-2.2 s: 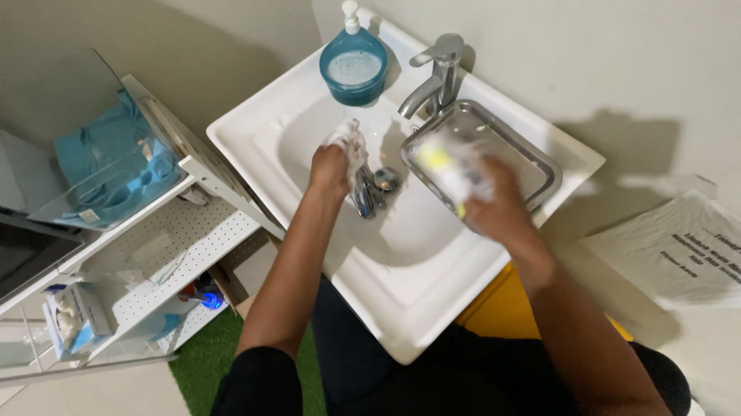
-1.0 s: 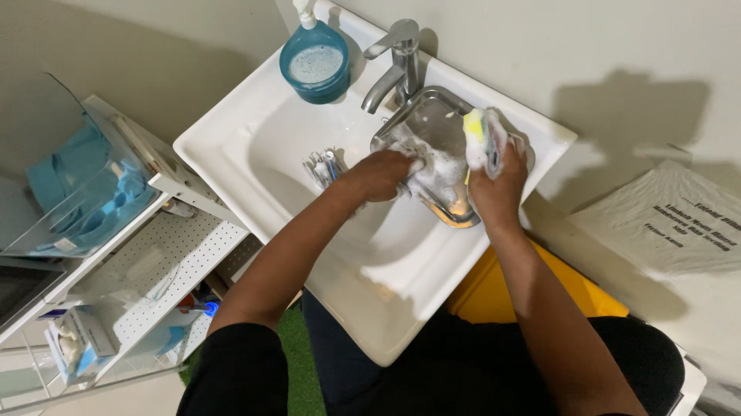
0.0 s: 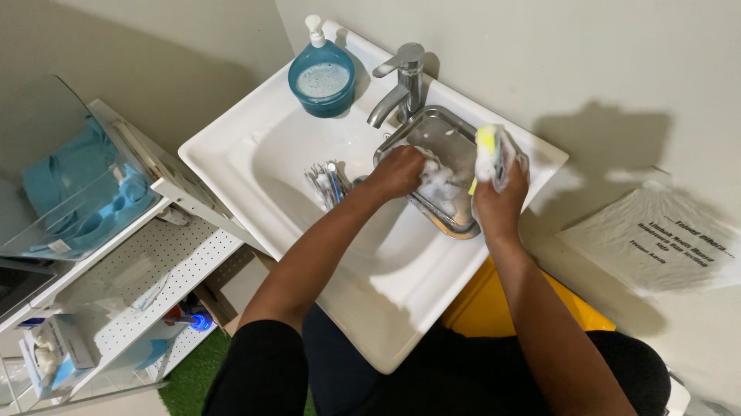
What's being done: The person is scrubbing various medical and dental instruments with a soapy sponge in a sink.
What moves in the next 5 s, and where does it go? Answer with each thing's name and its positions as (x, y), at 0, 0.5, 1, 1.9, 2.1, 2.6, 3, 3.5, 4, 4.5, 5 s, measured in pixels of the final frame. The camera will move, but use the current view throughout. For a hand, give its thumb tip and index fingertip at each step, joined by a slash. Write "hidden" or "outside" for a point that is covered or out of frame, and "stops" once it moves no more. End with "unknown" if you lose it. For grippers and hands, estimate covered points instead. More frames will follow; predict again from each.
yellow and green soapy sponge: (490, 157) (497, 156) (482, 182) (437, 192) (444, 171) (440, 171) (475, 128) (471, 132) (442, 153) (436, 150) (447, 161)
thin metal dental instrument: (435, 176) (438, 148) (432, 140) (420, 163) (420, 165) (419, 170) (417, 176) (415, 180) (404, 187) (402, 186) (401, 172)
left hand: (418, 179)/(414, 174) (403, 138)/(398, 130) (401, 111)/(404, 97) (409, 198)/(408, 176) (414, 204)/(410, 191) (418, 203)/(421, 192) (415, 203)/(420, 191) (403, 209)/(406, 195) (400, 209)/(402, 194) (401, 207)/(402, 195) (400, 217)/(404, 189)
right hand: (481, 161)/(497, 137) (490, 159)/(511, 131) (483, 186)/(484, 150) (450, 219)/(441, 182) (454, 200)/(443, 182) (455, 190)/(451, 180) (465, 158)/(469, 156) (471, 152)/(471, 120) (461, 182)/(451, 153) (444, 191)/(430, 176) (457, 169)/(452, 136)

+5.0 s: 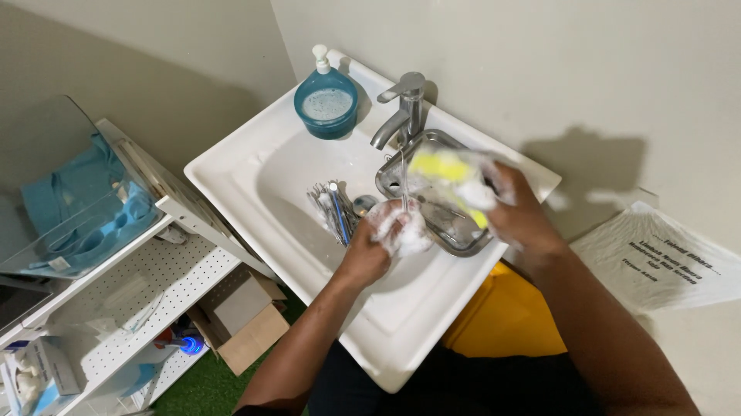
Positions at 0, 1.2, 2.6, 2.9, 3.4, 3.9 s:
yellow and green soapy sponge: (452, 181) (420, 226) (395, 206) (419, 196) (419, 190) (414, 208)
thin metal dental instrument: (405, 191) (412, 194) (374, 174) (374, 190) (378, 189) (383, 199)
left hand: (404, 234)/(408, 207) (400, 239)/(410, 228) (375, 164)/(390, 159) (354, 170)/(364, 159) (365, 174)/(391, 165) (379, 166)/(389, 161)
right hand: (460, 189)/(456, 158) (448, 242)/(429, 214) (415, 228)/(405, 198) (435, 220)/(408, 188) (416, 222)/(406, 190) (420, 216)/(409, 187)

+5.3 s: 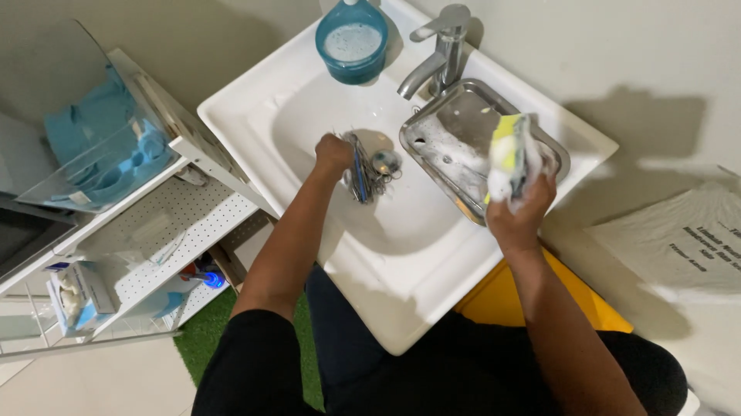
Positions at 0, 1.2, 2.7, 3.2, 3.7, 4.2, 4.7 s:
yellow and green soapy sponge: (511, 159) (545, 142) (508, 146) (433, 109) (388, 149) (426, 136) (417, 156)
metal dental mirror: hidden (451, 159) (458, 132) (403, 176) (383, 150) (386, 174) (389, 190)
left hand: (345, 145)/(344, 149) (414, 131)/(412, 130) (445, 164)/(436, 158) (403, 177)/(410, 170) (375, 179)/(372, 155) (381, 196)/(386, 167) (378, 200)/(383, 183)
right hand: (495, 170)/(520, 134) (550, 147)/(574, 140) (508, 154)/(526, 125) (430, 134)/(436, 124) (409, 169)/(390, 155) (441, 157)/(429, 134) (427, 174)/(418, 166)

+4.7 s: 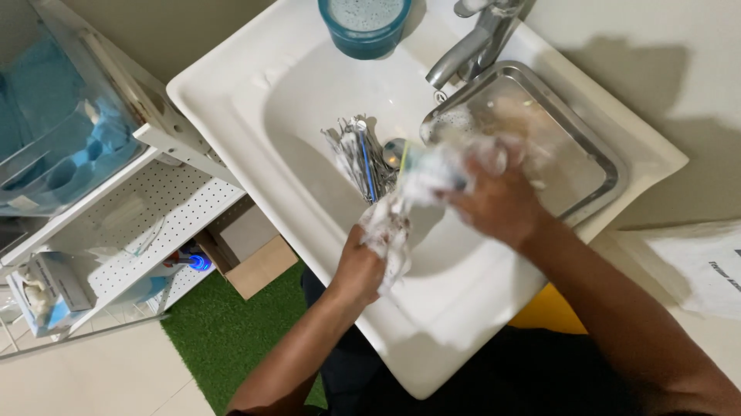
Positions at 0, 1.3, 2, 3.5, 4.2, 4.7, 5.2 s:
yellow and green soapy sponge: (437, 176) (454, 170) (438, 172) (470, 151) (482, 205) (462, 177) (431, 200)
metal dental mirror: (399, 208) (409, 203) (400, 204) (414, 191) (419, 206) (419, 190) (400, 129)
left hand: (390, 225)/(393, 202) (399, 228)/(414, 213) (401, 222)/(402, 217) (409, 218)/(416, 216) (372, 233)/(376, 228) (409, 203)/(402, 190) (418, 188)/(425, 168)
right hand: (447, 196)/(438, 188) (479, 165)/(473, 149) (458, 219)/(440, 178) (476, 199)/(462, 175) (506, 204)/(486, 174) (468, 216)/(464, 162) (446, 193)/(435, 193)

